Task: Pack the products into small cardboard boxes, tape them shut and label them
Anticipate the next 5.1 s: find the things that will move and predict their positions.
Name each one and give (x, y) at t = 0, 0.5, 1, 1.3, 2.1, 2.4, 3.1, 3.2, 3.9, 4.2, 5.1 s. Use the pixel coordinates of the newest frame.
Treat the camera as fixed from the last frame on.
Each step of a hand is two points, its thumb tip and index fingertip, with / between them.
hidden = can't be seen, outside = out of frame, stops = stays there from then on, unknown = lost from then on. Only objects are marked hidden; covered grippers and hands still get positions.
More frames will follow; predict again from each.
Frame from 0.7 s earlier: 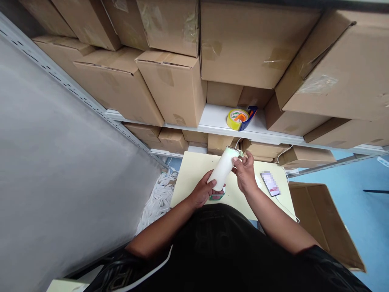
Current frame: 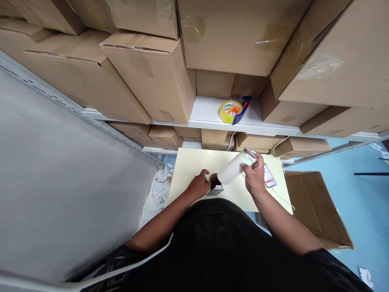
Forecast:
white bottle with metal cap: (235, 167) (223, 174) (221, 184) (220, 184) (227, 181) hidden hidden hidden hidden hidden hidden
green product box: (215, 186) (215, 187) (216, 187) (222, 189) (227, 181) (228, 177) (228, 177) (226, 177) (192, 155) stops
left hand: (211, 183)/(210, 174) (210, 181)/(207, 176) (211, 184)/(209, 181) (213, 185)/(215, 179) (221, 175)/(221, 179) (222, 180)/(225, 170) (224, 190)/(221, 169) (222, 187)/(218, 167) (192, 162)/(189, 149) (189, 165)/(186, 154) (203, 191)/(203, 188)
right hand: (241, 163)/(251, 152) (225, 178)/(233, 163) (220, 191)/(223, 179) (221, 191)/(222, 179) (229, 187)/(231, 174) (230, 186)/(231, 176) (227, 186)/(229, 175) (225, 185)/(226, 176) unknown

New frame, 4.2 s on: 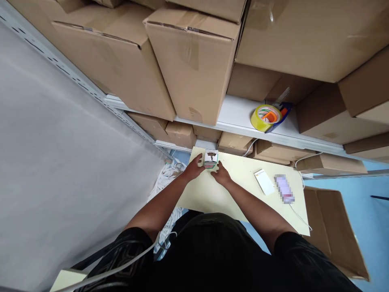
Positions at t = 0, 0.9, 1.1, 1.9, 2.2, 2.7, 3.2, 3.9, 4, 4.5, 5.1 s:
blue and orange tape dispenser with yellow roll: (269, 118) (269, 118) (269, 118) (266, 117) (274, 120) (254, 192) stops
left hand: (206, 168)/(202, 155) (220, 199)/(219, 195) (231, 203)/(229, 199) (220, 210)/(220, 207) (207, 210)/(209, 206) (213, 213)/(214, 209) (223, 221)/(223, 217) (214, 253)/(213, 244) (206, 271)/(205, 260) outside outside
right hand: (213, 173)/(218, 162) (249, 213)/(248, 208) (256, 212)/(254, 207) (264, 112)/(271, 118) (273, 125)/(279, 123) (259, 195)/(260, 189) (256, 194)/(258, 190) (246, 212)/(243, 207) (239, 219)/(236, 212) outside outside

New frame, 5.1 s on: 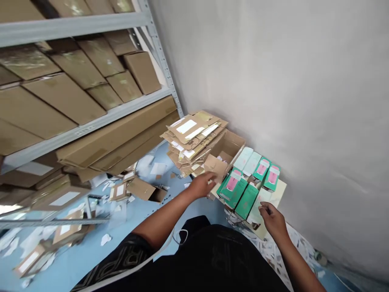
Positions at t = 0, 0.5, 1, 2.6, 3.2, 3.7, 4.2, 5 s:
small brown cardboard shipping box: (188, 127) (182, 125) (170, 120) hidden outside outside outside outside
left hand: (215, 181)/(217, 177) (190, 142)/(188, 133) (174, 130)/(175, 133) outside outside outside outside outside
right hand: (260, 207)/(260, 205) (233, 189)/(235, 189) (212, 184)/(217, 185) unknown

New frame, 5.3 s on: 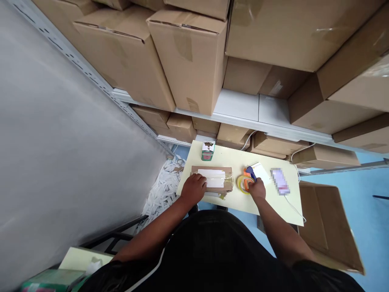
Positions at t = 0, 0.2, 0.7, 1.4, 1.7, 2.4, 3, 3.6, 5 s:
blue and orange tape dispenser with yellow roll: (246, 180) (251, 182) (218, 178) (218, 179) (216, 180) (216, 180) (215, 177) (253, 183) (254, 195)
small brown cardboard shipping box: (211, 179) (211, 185) (208, 183) (206, 185) (205, 186) (203, 185) (209, 184) (215, 180) (218, 188)
left hand: (206, 183)/(206, 183) (204, 185)/(205, 183) (203, 180)/(206, 180) (206, 176)/(207, 178) (205, 176)/(206, 178) (185, 175)/(187, 173) (205, 185)/(204, 168) (207, 184)/(206, 167) (201, 188)/(201, 179)
right hand: (251, 182)/(254, 181) (254, 184)/(257, 174) (230, 185)/(223, 168) (228, 186)/(223, 170) (228, 186)/(222, 171) (227, 187)/(222, 172) (225, 184)/(220, 170) (263, 192)/(257, 176) (240, 183)/(233, 185)

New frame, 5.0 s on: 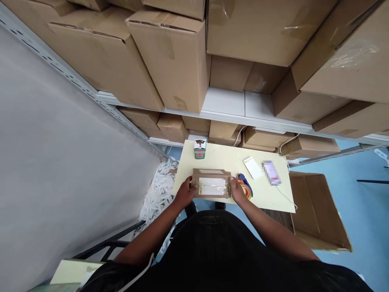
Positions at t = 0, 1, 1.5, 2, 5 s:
small brown cardboard shipping box: (211, 183) (214, 184) (215, 184) (219, 191) hidden
left hand: (196, 185)/(195, 177) (195, 186)/(194, 190) (199, 194)/(199, 181) (204, 200)/(197, 189) unknown
right hand: (233, 177)/(227, 180) (233, 189)/(234, 183) (231, 186)/(231, 183) unknown

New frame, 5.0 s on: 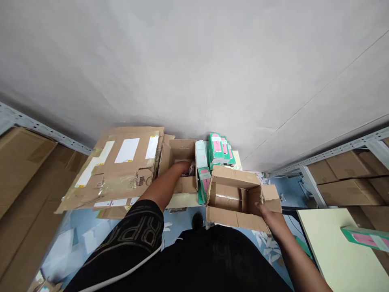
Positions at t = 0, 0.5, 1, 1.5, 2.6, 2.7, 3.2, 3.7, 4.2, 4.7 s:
green product box: (367, 238) (367, 238) (367, 238) (367, 238) (367, 238) (367, 238) (370, 221) outside (370, 261) (347, 250)
small brown cardboard shipping box: hidden (228, 193) (249, 204) (320, 244) (363, 257) (367, 259) (367, 257) (380, 260) outside outside
crumpled white packing paper: hidden (190, 146) (251, 206) (323, 245) (365, 253) (371, 255) (375, 258) (375, 258) hidden hidden

